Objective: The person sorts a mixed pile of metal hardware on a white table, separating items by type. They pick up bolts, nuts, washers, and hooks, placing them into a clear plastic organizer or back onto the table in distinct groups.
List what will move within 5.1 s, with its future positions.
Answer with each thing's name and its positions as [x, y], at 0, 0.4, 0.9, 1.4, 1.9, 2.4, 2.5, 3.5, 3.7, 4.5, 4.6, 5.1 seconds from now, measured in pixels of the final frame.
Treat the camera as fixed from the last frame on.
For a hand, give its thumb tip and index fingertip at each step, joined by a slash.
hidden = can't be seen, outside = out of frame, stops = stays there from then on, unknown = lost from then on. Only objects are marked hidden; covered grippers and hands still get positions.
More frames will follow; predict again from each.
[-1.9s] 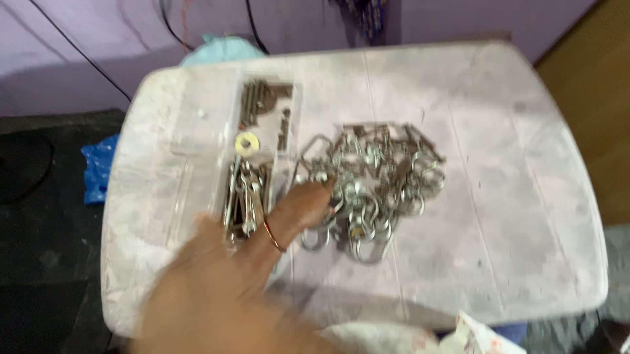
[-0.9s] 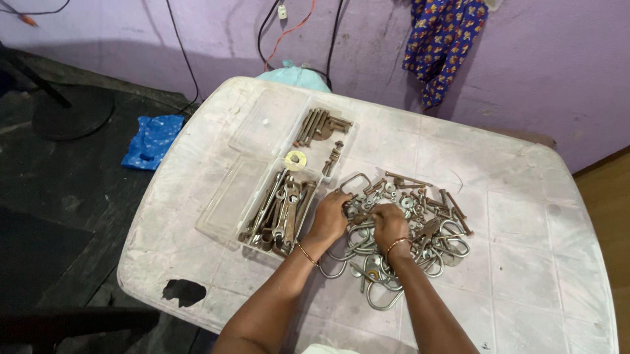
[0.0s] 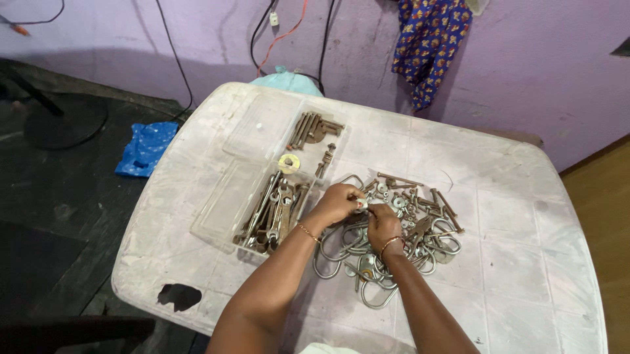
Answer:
silver metal washer: [361, 205] [360, 209] [357, 205] [356, 208] [356, 213] [360, 217] [360, 218] [370, 189] [340, 162] [305, 159] stops
left hand: [360, 205]/[362, 200] [352, 206]/[352, 199] [344, 209]/[347, 200] [346, 212]/[350, 205] [348, 216]/[348, 206] [350, 219]/[353, 211] [349, 220]/[352, 212] [329, 196]/[326, 187] [332, 199]/[330, 188] [325, 198]/[325, 187] stops
right hand: [373, 214]/[369, 206] [366, 216]/[366, 197] [366, 210]/[365, 206] [358, 213]/[355, 204] [357, 219]/[355, 212] [358, 225]/[358, 216] [357, 224]/[359, 215] [359, 183]/[360, 179] [332, 155]/[332, 152] [348, 202]/[348, 193] [347, 198]/[349, 192] [343, 205]/[347, 202]

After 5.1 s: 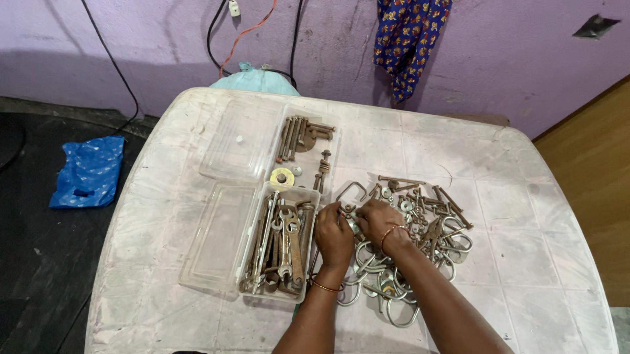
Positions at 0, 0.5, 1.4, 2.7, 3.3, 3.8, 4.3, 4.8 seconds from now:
silver metal washer: [356, 213] [327, 155] [293, 175] stops
silver metal washer: hidden hidden [368, 209] [307, 180] [322, 182] stops
left hand: [340, 216]/[338, 204] [343, 217]/[339, 203] [366, 214]/[365, 205] [305, 189]/[302, 182] [364, 223]/[364, 216] [370, 215]/[371, 209] [352, 208]/[353, 208] [359, 211]/[357, 212]
right hand: [358, 220]/[361, 215] [332, 156]/[336, 151] [405, 211]/[405, 207] [350, 162]/[348, 154] [411, 209]/[411, 206] [407, 220]/[401, 211] [411, 221]/[411, 215] [350, 169]/[349, 159]

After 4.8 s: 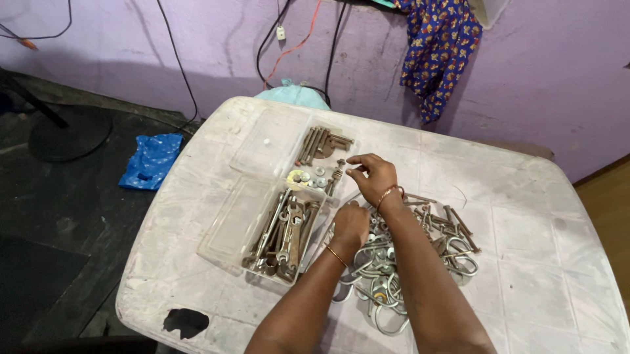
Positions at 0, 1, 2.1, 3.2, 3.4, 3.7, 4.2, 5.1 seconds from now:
left hand: [362, 217]/[361, 219] [372, 205]/[377, 200] [334, 231]/[340, 225] [347, 227]/[346, 227] [346, 211]/[346, 213] [329, 171]/[328, 175] [365, 237]/[367, 239] [324, 201]/[327, 195]
right hand: [349, 172]/[350, 163] [409, 233]/[409, 227] [355, 211]/[358, 208] [426, 248]/[427, 241] [420, 249]/[419, 242] [398, 240]/[399, 235] [396, 239]/[396, 234] [387, 233]/[386, 230]

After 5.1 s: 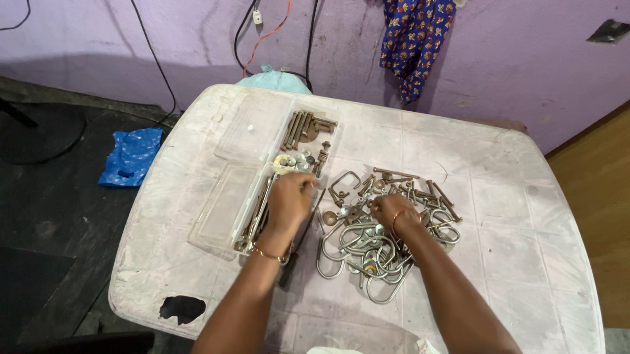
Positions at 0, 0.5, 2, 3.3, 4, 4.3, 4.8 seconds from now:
left hand: [311, 184]/[314, 178] [332, 219]/[332, 214] [327, 212]/[328, 207] [320, 167]/[319, 165] [319, 206]/[318, 204] [332, 207]/[332, 210] [343, 201]/[342, 204]
right hand: [374, 211]/[373, 208] [356, 173]/[359, 166] [360, 176]/[362, 177] [381, 215]/[379, 212] [363, 180]/[364, 176] [396, 213]/[397, 210] [401, 222]/[401, 217]

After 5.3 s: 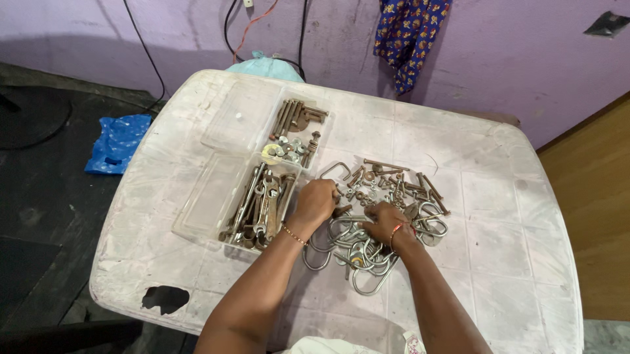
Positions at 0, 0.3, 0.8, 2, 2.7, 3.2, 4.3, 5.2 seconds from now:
left hand: [329, 196]/[332, 195] [313, 163]/[313, 157] [341, 221]/[347, 212] [317, 169]/[317, 161] [319, 233]/[316, 232] [339, 239]/[339, 237] [352, 234]/[354, 232] [345, 244]/[347, 244]
right hand: [361, 225]/[367, 213] [360, 227]/[366, 220] [369, 226]/[367, 211] [381, 219]/[380, 213] [356, 152]/[357, 148] [379, 234]/[380, 230] [377, 229]/[377, 224] [324, 130]/[324, 122]

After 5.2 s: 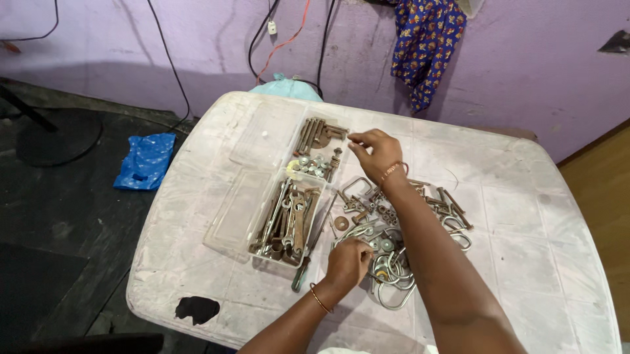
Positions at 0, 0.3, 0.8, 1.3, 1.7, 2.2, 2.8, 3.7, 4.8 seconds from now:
left hand: [369, 255]/[371, 255] [374, 238]/[377, 237] [388, 236]/[392, 236] [349, 173]/[350, 170] [332, 173]/[332, 167] [360, 238]/[358, 234] [356, 249]/[354, 245] [372, 245]/[370, 241] [325, 163]/[324, 152]
right hand: [349, 144]/[349, 137] [415, 198]/[416, 190] [442, 239]/[443, 231] [426, 237]/[426, 230] [419, 234]/[420, 228] [387, 252]/[389, 244] [390, 214]/[389, 211] [413, 194]/[415, 185] [423, 231]/[423, 223]

